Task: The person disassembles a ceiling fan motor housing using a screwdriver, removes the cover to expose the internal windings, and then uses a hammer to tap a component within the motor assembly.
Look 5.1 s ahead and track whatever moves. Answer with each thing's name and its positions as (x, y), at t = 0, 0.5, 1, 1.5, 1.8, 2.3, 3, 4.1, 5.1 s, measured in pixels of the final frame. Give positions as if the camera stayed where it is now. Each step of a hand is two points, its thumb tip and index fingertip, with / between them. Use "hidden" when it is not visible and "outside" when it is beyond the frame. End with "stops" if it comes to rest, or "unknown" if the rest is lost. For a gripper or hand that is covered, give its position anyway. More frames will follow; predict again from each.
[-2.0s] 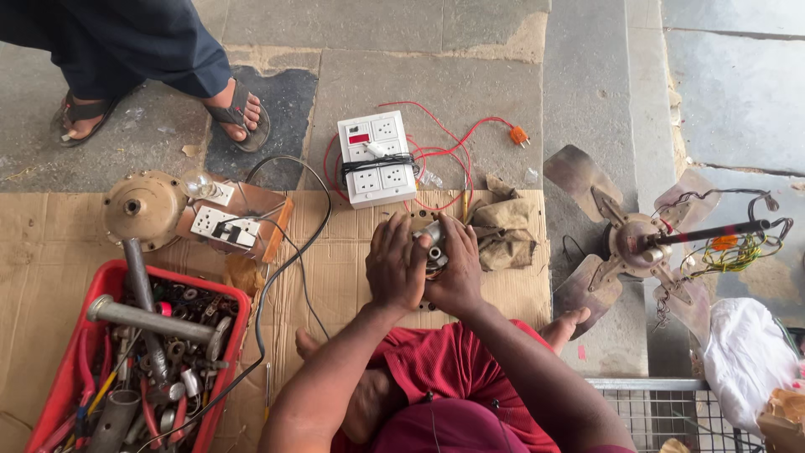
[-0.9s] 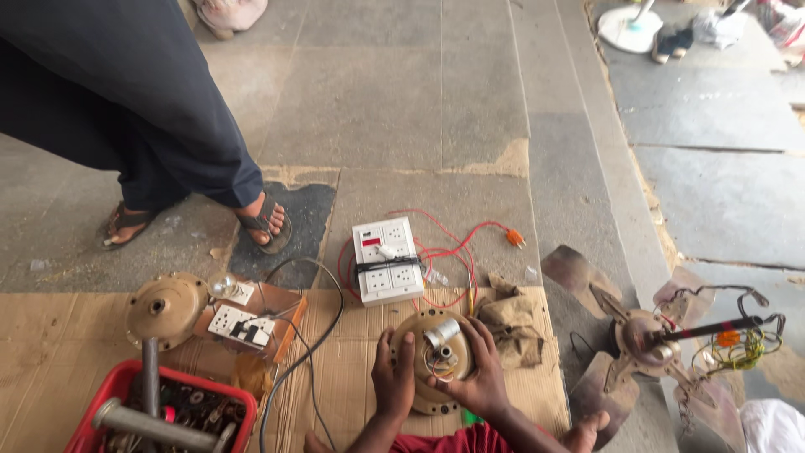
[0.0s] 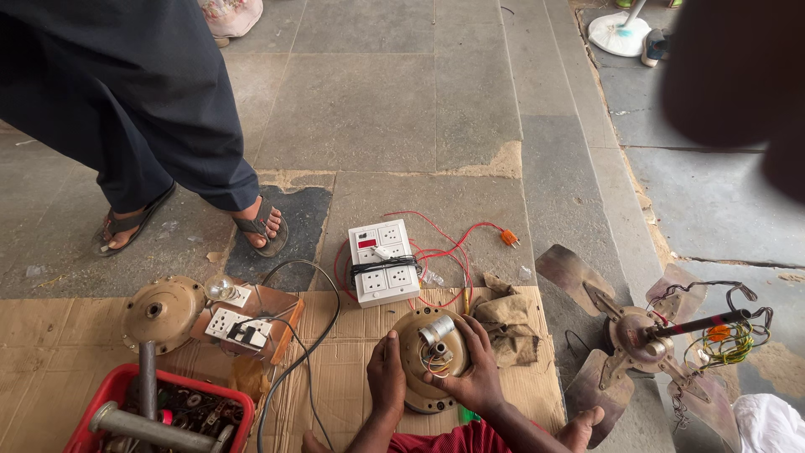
tan ceiling fan motor housing: (428, 359) (430, 356) (428, 352) (431, 357) (431, 359) (431, 359) (430, 357) (429, 352) (429, 340)
left hand: (391, 329)/(400, 330) (391, 328)/(400, 329) (391, 325)/(398, 324) (391, 327)/(401, 327) (391, 328)/(402, 329) (390, 330)/(402, 331) (391, 330)/(400, 329) (418, 351)/(408, 337) (399, 382)/(373, 376)
right hand: (425, 377)/(459, 318) (423, 376)/(457, 314) (421, 374)/(455, 311) (423, 376)/(458, 313) (424, 378)/(459, 317) (426, 378)/(458, 318) (424, 377)/(456, 314) (430, 371)/(469, 329) (430, 360)/(469, 319)

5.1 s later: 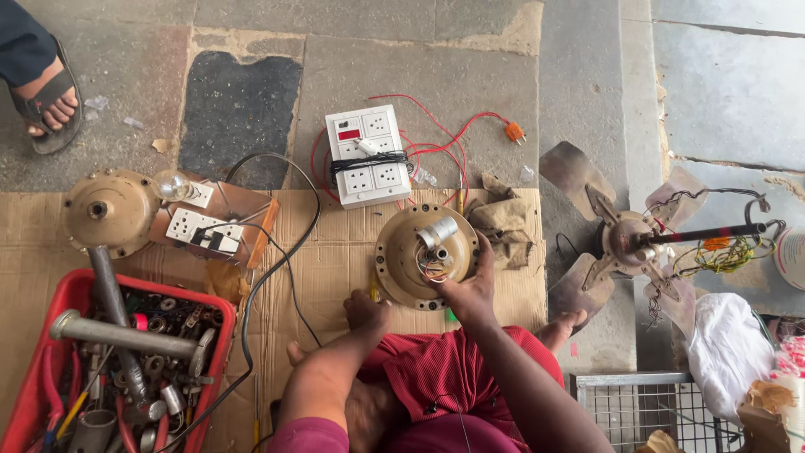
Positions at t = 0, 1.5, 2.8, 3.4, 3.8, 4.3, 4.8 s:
tan ceiling fan motor housing: (426, 257) (441, 286) (430, 269) (420, 326) (425, 333) stops
silver cylindrical capacitor: (438, 232) (438, 232) (438, 232) (438, 232) (429, 301) (426, 312) (586, 285)
left hand: (388, 292)/(360, 285) (403, 390)/(368, 363) (379, 258)/(387, 249) (396, 321)/(392, 303) (418, 320)/(410, 305) (389, 336)/(384, 333) (439, 357)/(414, 315)
right hand: (426, 277)/(472, 232) (436, 284)/(473, 237) (427, 279)/(476, 234) (428, 352)/(462, 292) (449, 292)/(442, 280) (434, 292)/(426, 287) (606, 268)/(588, 257)

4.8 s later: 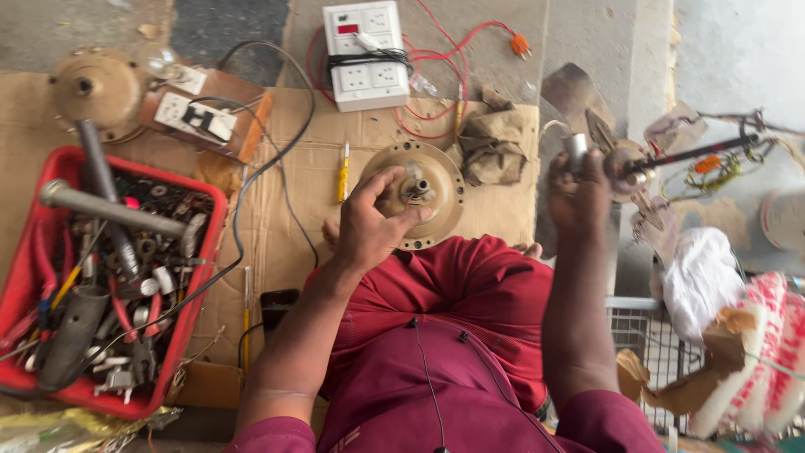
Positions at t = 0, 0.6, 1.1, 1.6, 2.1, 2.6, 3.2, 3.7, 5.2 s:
tan ceiling fan motor housing: (411, 195) (415, 185) (415, 177) (413, 182) (412, 184) (412, 192) stops
silver cylindrical capacitor: (575, 152) (493, 208) hidden hidden hidden (502, 200) stops
brown cloth rag: (494, 145) (494, 145) (485, 133) (523, 54) stops
long green-handled screwdriver: (459, 120) (459, 120) (459, 120) (459, 120) (462, 161) (553, 232) (516, 276) (511, 273) (505, 296)
small metal clamp bracket: (414, 180) (415, 171) (421, 164) (418, 168) (420, 174) (423, 180) (423, 193) stops
left hand: (425, 208)/(402, 169) (439, 194)/(410, 156) (440, 180)/(415, 159) (436, 186)/(408, 166) (448, 204)/(409, 161) (431, 196)/(424, 171) (434, 198)/(427, 180) (434, 195)/(425, 180) (432, 189)/(425, 179)
right hand: (596, 137)/(580, 131) (485, 192)/(494, 189) (483, 119)/(493, 107) (462, 151)/(462, 141) (461, 178)/(458, 176) (596, 303)/(597, 288) (589, 343)/(582, 323) (580, 340)/(571, 321) (535, 338)/(529, 338)

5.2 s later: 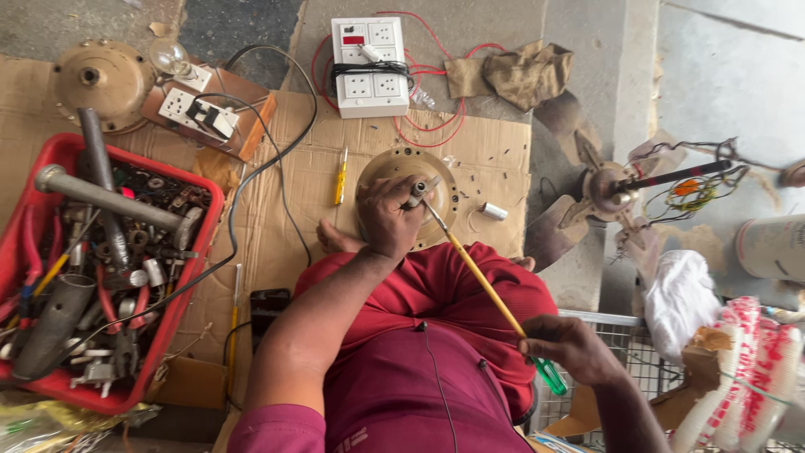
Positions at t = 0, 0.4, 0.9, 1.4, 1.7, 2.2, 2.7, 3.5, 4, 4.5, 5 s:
silver cylindrical capacitor: (494, 211) (494, 211) (494, 211) (494, 211) (494, 211) (494, 211) (494, 211) (494, 211) (494, 211) (494, 211) (500, 195)
long green-handled screwdriver: (494, 298) (491, 297) (498, 294) (500, 296) (496, 298) (498, 290) (494, 298) (482, 351) stops
small metal clamp bracket: (423, 191) (423, 190) (424, 189) (424, 189) (424, 189) (423, 189) (426, 192) (455, 238) (483, 264) (476, 267) (496, 238)
left hand: (430, 189)/(424, 179) (429, 192)/(424, 180) (408, 222)/(400, 219) (456, 238)/(461, 229) (421, 210)/(427, 207) (414, 201)/(414, 194) (414, 211)/(415, 201) (430, 237)/(437, 234) (465, 259)/(469, 259) (459, 263)/(463, 263) (482, 230)/(486, 240)
right hand: (522, 340)/(516, 340) (502, 320)/(492, 309) (495, 307)/(493, 292) (499, 293)/(484, 290) (489, 302)/(486, 285) (485, 277)/(477, 272) (475, 295)/(483, 283) (478, 314)/(474, 305) (491, 259)/(484, 258) (465, 241)/(458, 241) (482, 188)/(477, 186)

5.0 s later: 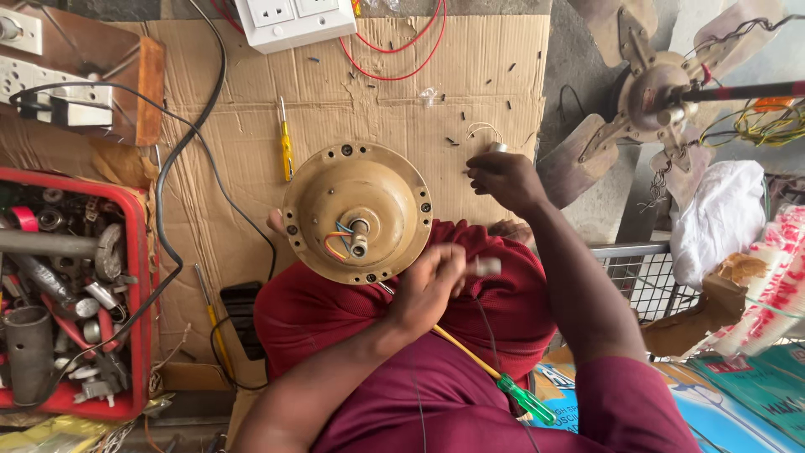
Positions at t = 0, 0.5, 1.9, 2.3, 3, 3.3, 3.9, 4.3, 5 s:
silver cylindrical capacitor: (498, 148) (485, 166) (483, 194) stops
long green-handled screwdriver: (472, 356) (472, 356) (524, 346) (675, 431) (602, 424) (611, 371) (505, 439) (506, 451) outside
left hand: (464, 255)/(471, 263) (481, 269)/(475, 269) (370, 278)/(359, 249) (369, 286)/(361, 258) (371, 270)/(350, 251) (372, 270)/(349, 250) (372, 269)/(350, 252) (371, 270)/(353, 250) (364, 252)/(349, 226)
right hand: (468, 164)/(463, 155) (463, 154)/(460, 142) (585, 401)/(591, 373) outside outside (689, 450)/(718, 451) outside outside unknown

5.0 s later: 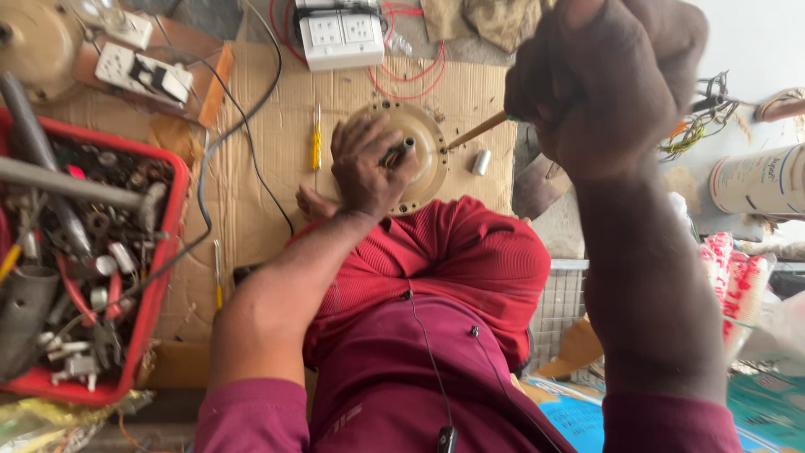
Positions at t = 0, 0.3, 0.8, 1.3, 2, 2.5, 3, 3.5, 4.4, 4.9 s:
long green-handled screwdriver: (493, 122) (514, 103) (571, 58) (561, 68) (573, 60) (562, 65) (562, 54) (647, 39) (612, 83) (573, 69)
left hand: (409, 152)/(399, 133) (410, 154)/(398, 136) (409, 156)/(398, 139) (408, 154)/(398, 136) (411, 153)/(399, 136) (410, 153)/(398, 137) (420, 158)/(401, 124) (424, 166)/(351, 105) (420, 155)/(356, 105) (422, 151)/(364, 106)
right hand: (621, 15)/(586, 101) (611, 4)/(582, 30) (540, 46)/(572, 39) (510, 87)/(528, 64) (515, 100)/(540, 63) (514, 100)/(530, 61) (522, 105)/(544, 58) (629, 48)/outside (621, 83)/(778, 16) (570, 77)/outside

